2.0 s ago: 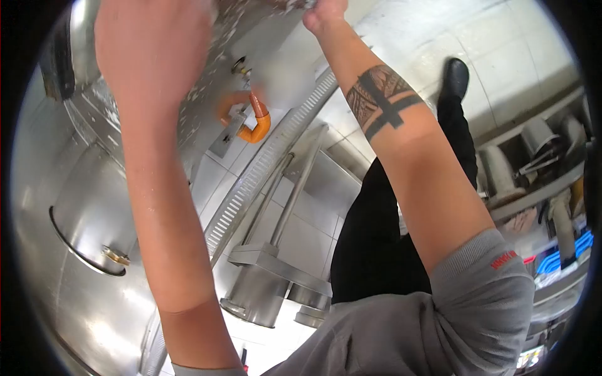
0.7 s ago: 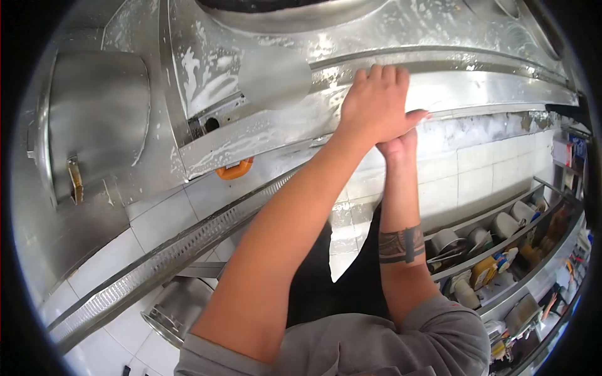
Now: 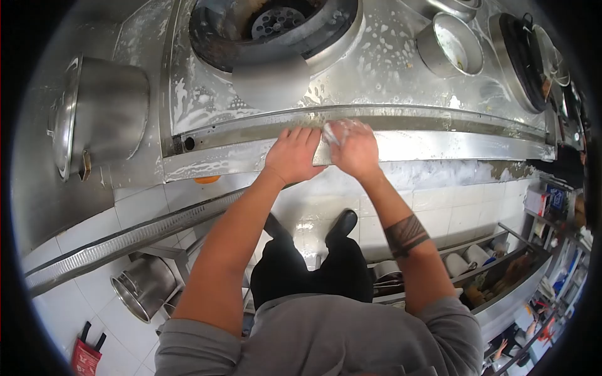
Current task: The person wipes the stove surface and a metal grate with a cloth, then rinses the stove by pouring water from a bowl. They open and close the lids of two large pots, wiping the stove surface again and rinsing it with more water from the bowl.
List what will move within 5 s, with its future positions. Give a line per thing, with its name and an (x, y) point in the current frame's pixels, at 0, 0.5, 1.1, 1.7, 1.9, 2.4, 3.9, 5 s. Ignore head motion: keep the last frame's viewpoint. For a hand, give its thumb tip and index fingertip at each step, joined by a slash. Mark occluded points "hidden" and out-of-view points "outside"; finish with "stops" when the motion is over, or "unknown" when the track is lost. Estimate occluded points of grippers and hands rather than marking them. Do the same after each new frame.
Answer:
gray scrubbing cloth: (336, 133) (382, 134) (462, 147) (461, 55) outside (379, 66) outside (482, 22)
left hand: (322, 164)/(317, 128) (319, 162)/(312, 129) (248, 171)/(235, 140) (246, 169)/(235, 135) (247, 170)/(236, 136) (245, 172)/(237, 140) (250, 173)/(238, 140) (251, 168)/(239, 136)
right hand: (340, 137)/(341, 122) (374, 132)/(386, 118) (460, 138)/(466, 131) (452, 44)/(449, 41) outside (375, 57)/(375, 53) unknown

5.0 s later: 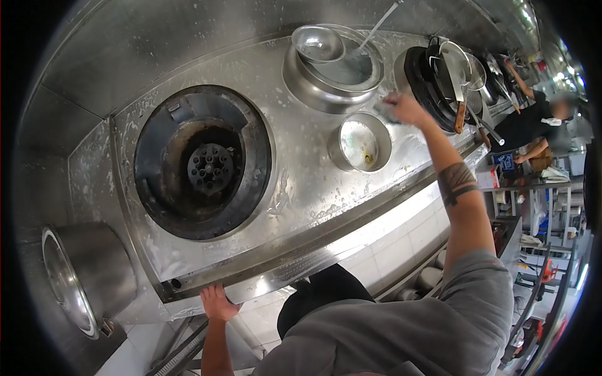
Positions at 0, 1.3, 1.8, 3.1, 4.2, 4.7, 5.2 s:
gray scrubbing cloth: (388, 110) (333, 151) (326, 173) (420, 142) (426, 149) (375, 178) (395, 196)
small steel pot of suds: (361, 143) (385, 166) (387, 169) (387, 169) (387, 169) (381, 167) (405, 192)
left hand: (239, 299)/(220, 280) (297, 280)/(283, 258) (300, 278)/(285, 258) (361, 220)/(352, 226) (356, 224)/(349, 229) (345, 251)/(326, 245) (314, 285)/(299, 272)
right hand: (385, 108)/(386, 105) (324, 155)/(330, 139) (328, 186)/(317, 172) (416, 142)/(416, 131) (420, 153)/(417, 143) (398, 173)/(397, 170) (420, 191)/(419, 192)

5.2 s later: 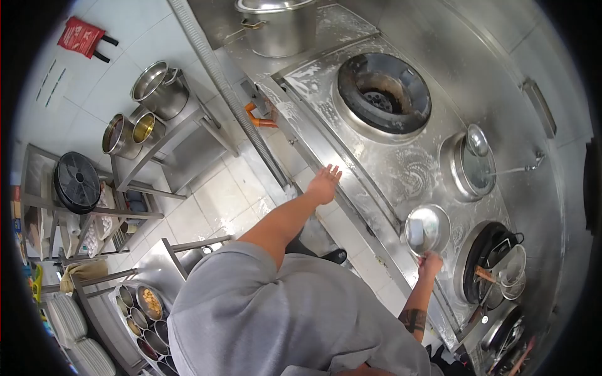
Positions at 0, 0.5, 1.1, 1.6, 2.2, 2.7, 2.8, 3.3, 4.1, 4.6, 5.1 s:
gray scrubbing cloth: (416, 232) (409, 252) (400, 278) (377, 335) (463, 346) hidden hidden hidden hidden hidden hidden
small steel pot of suds: (426, 230) (415, 230) (411, 288) (387, 348) (469, 353) (486, 329) stops
shallow steel bowl: (477, 140) (477, 140) (477, 140) (477, 140) (477, 140) (477, 140) (477, 140) (477, 140) (481, 166) (458, 199) (493, 197)
left hand: (330, 184)/(340, 168) (317, 172)/(322, 157) (248, 203)/(247, 198) (330, 202)/(331, 200) (424, 307)/(438, 296) (428, 306)/(440, 296) (428, 305)/(440, 296) (434, 285)/(434, 282) (438, 171)/(438, 173) (447, 171)/(449, 173) (383, 174)/(382, 176)
right hand: (428, 249)/(427, 249) (412, 250)/(412, 248) (396, 299)/(395, 298) (370, 350)/(370, 347) (455, 356)/(455, 355) (473, 338)/(474, 332) (465, 335)/(463, 332) (482, 193)/(482, 192) (479, 174)/(482, 172) (454, 210)/(455, 204) (496, 193)/(494, 192)

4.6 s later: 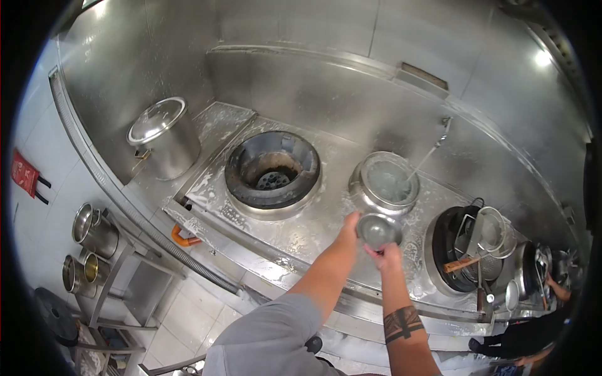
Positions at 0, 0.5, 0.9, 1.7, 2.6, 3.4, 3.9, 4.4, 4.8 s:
shallow steel bowl: (378, 230) (414, 203) (402, 117) (389, 176) (368, 152) (397, 170) (386, 183) (339, 177) (190, 263)
left hand: (361, 209)/(365, 209) (296, 249)/(297, 252) (265, 257)/(267, 250) (272, 277)/(266, 253) (264, 281)/(259, 267) (188, 363)/(187, 366) (210, 363)/(206, 363) (207, 351)/(207, 352) (196, 363)/(198, 359)
right hand: (382, 242)/(382, 235) (415, 197)/(414, 197) (413, 119)/(431, 110) (394, 182)/(402, 173) (381, 149)/(378, 150) (396, 177)/(401, 175) (392, 184)/(393, 183) (351, 189)/(350, 189) (200, 268)/(200, 266)

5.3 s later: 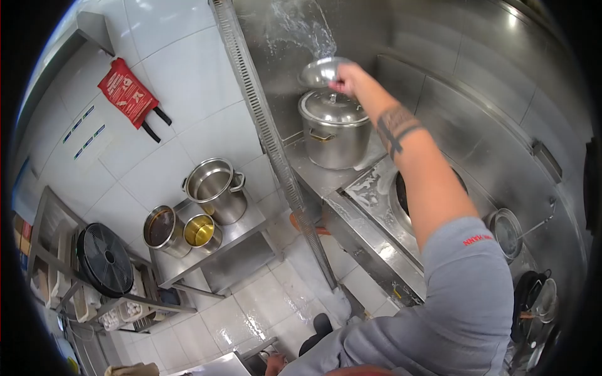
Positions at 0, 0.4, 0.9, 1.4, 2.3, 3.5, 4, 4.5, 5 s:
shallow steel bowl: (325, 72) (419, 239) (518, 232) (508, 235) (322, 183) (520, 240) (506, 232) (512, 233) (444, 229)
left hand: (287, 356)/(287, 351) (275, 341)/(276, 336) (309, 317)/(301, 314) (329, 307)/(318, 303) (268, 337)/(270, 334) (282, 306)/(285, 301) (315, 308)/(314, 306) (341, 292)/(334, 289) (316, 304)/(312, 300)
right hand: (332, 74)/(327, 73) (429, 246)/(428, 243) (518, 237)/(526, 234) (511, 241)/(509, 241) (341, 170)/(340, 171) (519, 248)/(531, 243) (507, 239)/(514, 230) (512, 240)/(514, 238) (449, 244)/(449, 239)

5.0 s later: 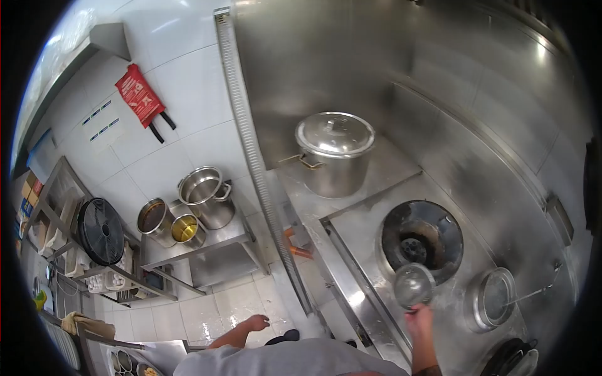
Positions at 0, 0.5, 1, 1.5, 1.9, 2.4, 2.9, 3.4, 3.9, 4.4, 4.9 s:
shallow steel bowl: (414, 286) (316, 132) (373, 269) (504, 296) (492, 294) (506, 270) (404, 160) (357, 103) (338, 118) (494, 236) (492, 291)
left hand: (270, 323)/(269, 319) (225, 341)/(225, 340) (227, 352)/(229, 350) (247, 295)/(246, 293) (320, 284)/(320, 278) (355, 236)/(363, 225) (371, 146)/(372, 136) (354, 125)/(353, 121) (319, 118)/(314, 116) (352, 152)/(341, 138) (389, 202)/(395, 195)
right hand: (415, 303)/(418, 297) (324, 135)/(321, 136) (378, 275)/(391, 265) (502, 306)/(518, 296) (494, 300)/(503, 294) (505, 283)/(505, 282) (412, 168)/(411, 171) (359, 102)/(369, 95) (351, 111)/(349, 92) (499, 243)/(509, 227) (492, 298)/(500, 291)

